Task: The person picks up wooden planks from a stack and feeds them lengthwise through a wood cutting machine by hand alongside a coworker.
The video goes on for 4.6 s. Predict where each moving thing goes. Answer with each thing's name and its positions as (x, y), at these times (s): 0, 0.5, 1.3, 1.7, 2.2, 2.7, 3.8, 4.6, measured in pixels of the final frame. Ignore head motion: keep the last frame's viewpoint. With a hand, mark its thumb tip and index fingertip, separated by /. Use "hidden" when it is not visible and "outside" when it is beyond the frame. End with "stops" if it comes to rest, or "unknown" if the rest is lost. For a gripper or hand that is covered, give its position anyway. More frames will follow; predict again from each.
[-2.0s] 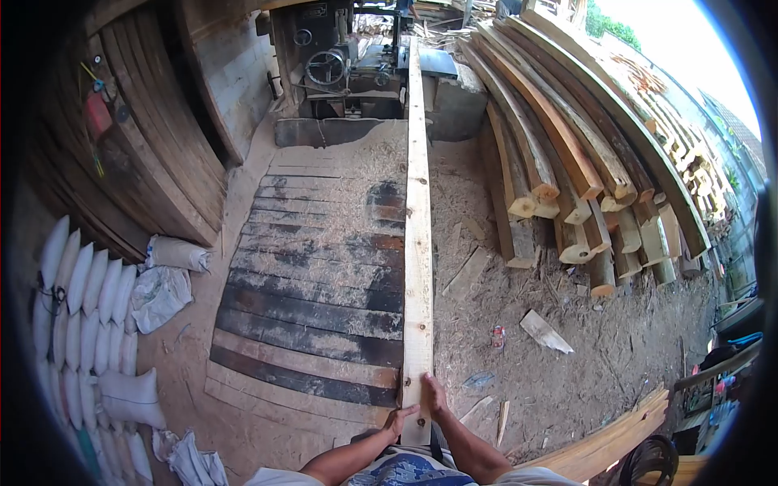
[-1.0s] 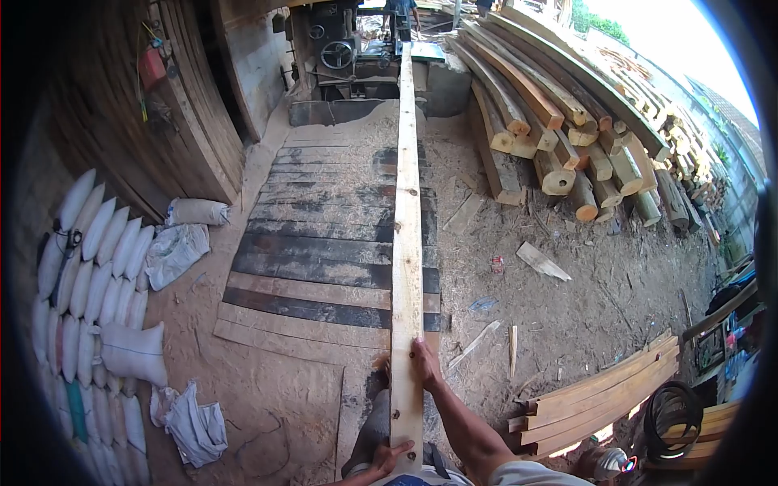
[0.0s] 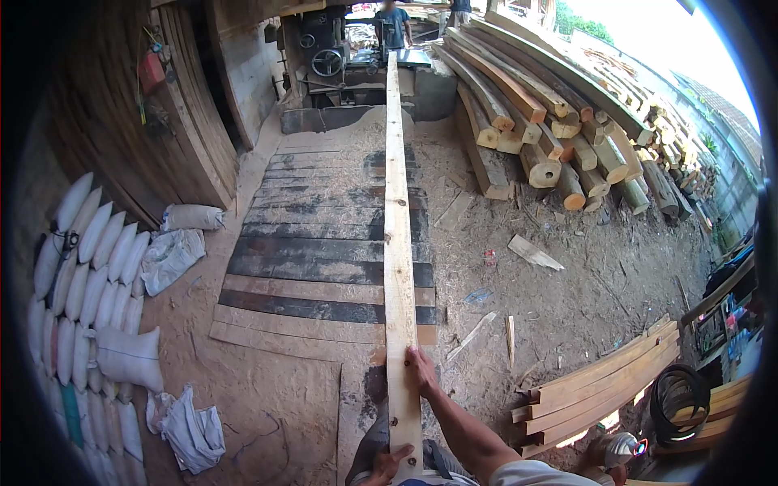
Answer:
pale knotty wooden plank: (397, 249) (396, 225) (393, 146) (391, 110) (390, 80) (390, 62) (389, 43) (389, 37)
right hand: (413, 347)/(405, 347) (410, 325)/(403, 330) (404, 213)/(398, 220) (402, 164)/(399, 171) (399, 122)/(397, 129) (397, 93)/(397, 99) (395, 65)/(395, 69) (394, 60)/(396, 61)

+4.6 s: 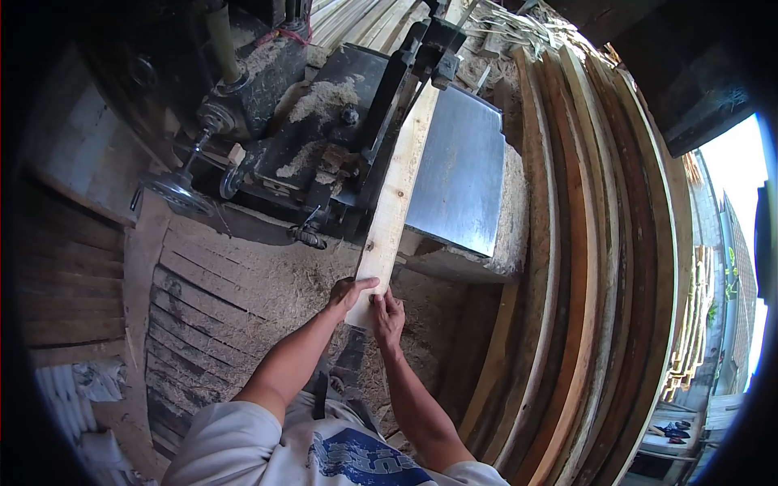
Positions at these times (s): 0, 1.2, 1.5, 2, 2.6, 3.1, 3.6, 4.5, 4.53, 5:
pale knotty wooden plank: (416, 128) (419, 104) (419, 104) (410, 204) (423, 292) (367, 395) outside outside outside outside
metal saw fence adjustment knob: (309, 237) (324, 227) (310, 238) stops
left hand: (375, 281)/(372, 285) (340, 221)/(327, 222) (300, 218)/(300, 228) (293, 222)/(296, 227) (326, 241)/(316, 220) outside outside outside outside outside
right hand: (377, 297)/(384, 285) (417, 326)/(421, 322) (405, 358)/(412, 353) (350, 381)/(391, 367) (363, 483)/(386, 472) outside/(339, 481) outside outside outside outside

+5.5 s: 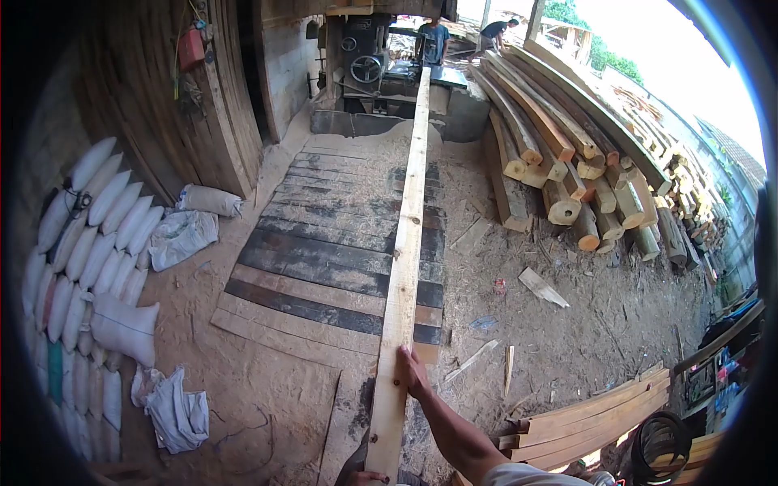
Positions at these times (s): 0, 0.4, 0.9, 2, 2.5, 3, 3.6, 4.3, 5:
pale knotty wooden plank: (407, 249) (406, 207) (413, 164) (422, 88) (424, 72) (425, 58) (425, 57) (436, 51) (436, 51)
left hand: (383, 468)/(382, 460) (376, 423)/(375, 417) (393, 342)/(393, 341) (414, 157)/(416, 163) (418, 122)/(420, 127) (421, 100)/(423, 103) (424, 74)/(426, 77) (419, 87)/(418, 90) (411, 107)/(406, 110)
right hand: (404, 346)/(400, 342) (404, 295)/(399, 295) (413, 224)/(411, 228) (423, 111)/(422, 116) (426, 92)/(425, 97) (428, 84)/(428, 88) (429, 79)/(429, 82) (433, 102)/(432, 106) (447, 81)/(449, 84)

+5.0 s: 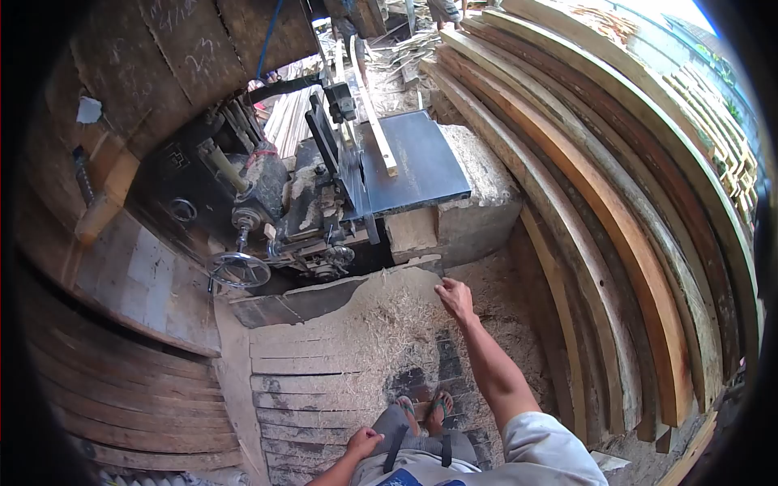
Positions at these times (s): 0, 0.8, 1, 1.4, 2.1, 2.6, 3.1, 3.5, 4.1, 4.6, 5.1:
pale knotty wooden plank: (372, 115) (413, 337) (439, 410) outside hidden hidden hidden outside outside (379, 376) (360, 254)
left hand: (382, 436)/(374, 437) outside outside outside unknown
right hand: (438, 288)/(445, 282) outside/(453, 470) outside outside unknown

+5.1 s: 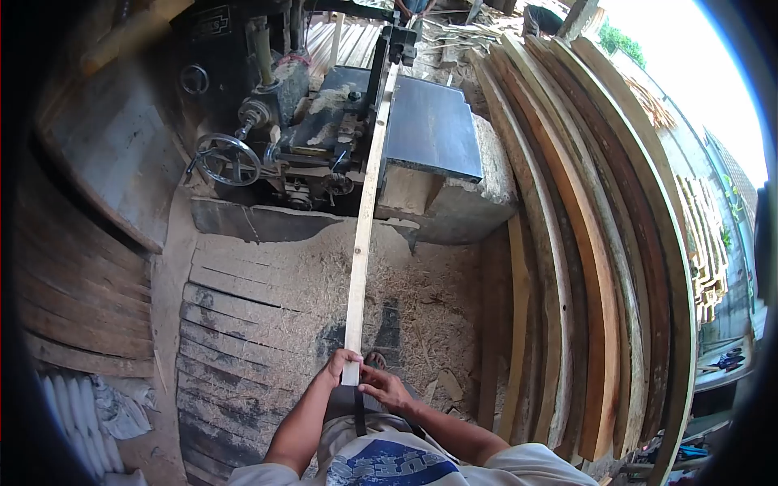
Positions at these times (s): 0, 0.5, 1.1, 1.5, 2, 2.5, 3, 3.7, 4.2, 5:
pale knotty wooden plank: (370, 188) (384, 108) (403, 79) (403, 79) hidden hidden hidden hidden hidden hidden
rough weathered timber beam: (604, 207) (604, 207) (604, 207) (604, 207) (604, 207) (604, 207) (604, 207) (664, 353) (642, 366) (508, 338)
left hand: (358, 357)/(361, 360) (363, 158)/(357, 162) (402, 132)/(410, 125) (469, 345)/(470, 333) (463, 436)/(464, 420) (546, 476)/(547, 468) (592, 465)/(586, 459) (614, 459)/(606, 455) (604, 459)/(600, 456) outside/(458, 480)
right hand: (361, 382)/(362, 366) (371, 202)/(374, 207) (377, 299)/(378, 304) (421, 440)/(417, 441) outside/(395, 484) outside (622, 467)/(616, 463) (651, 453)/(645, 443) (619, 481)/(606, 468) outside/(456, 478)

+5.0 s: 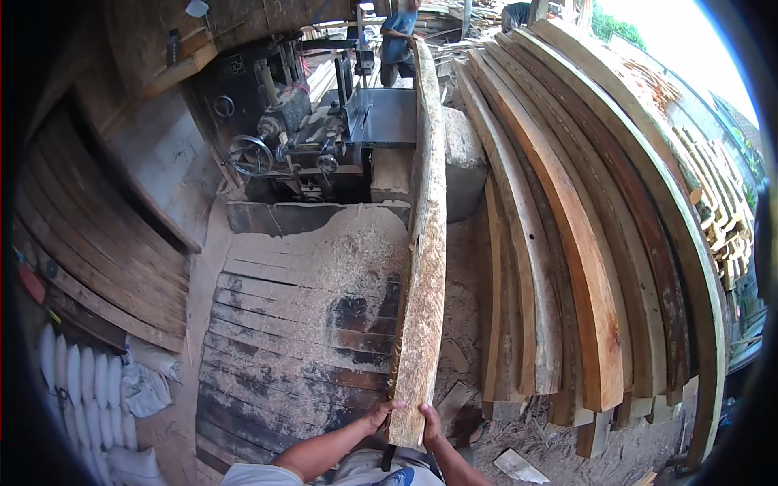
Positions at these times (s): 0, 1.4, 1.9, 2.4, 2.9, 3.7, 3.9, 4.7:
rough weathered timber beam: (429, 225) (342, 346) (339, 471) outside outside outside outside hidden
left hand: (403, 404)/(409, 398) (327, 478)/(337, 470) outside outside unknown
right hand: (422, 406)/(411, 400) (335, 484)/(354, 462) outside outside unknown

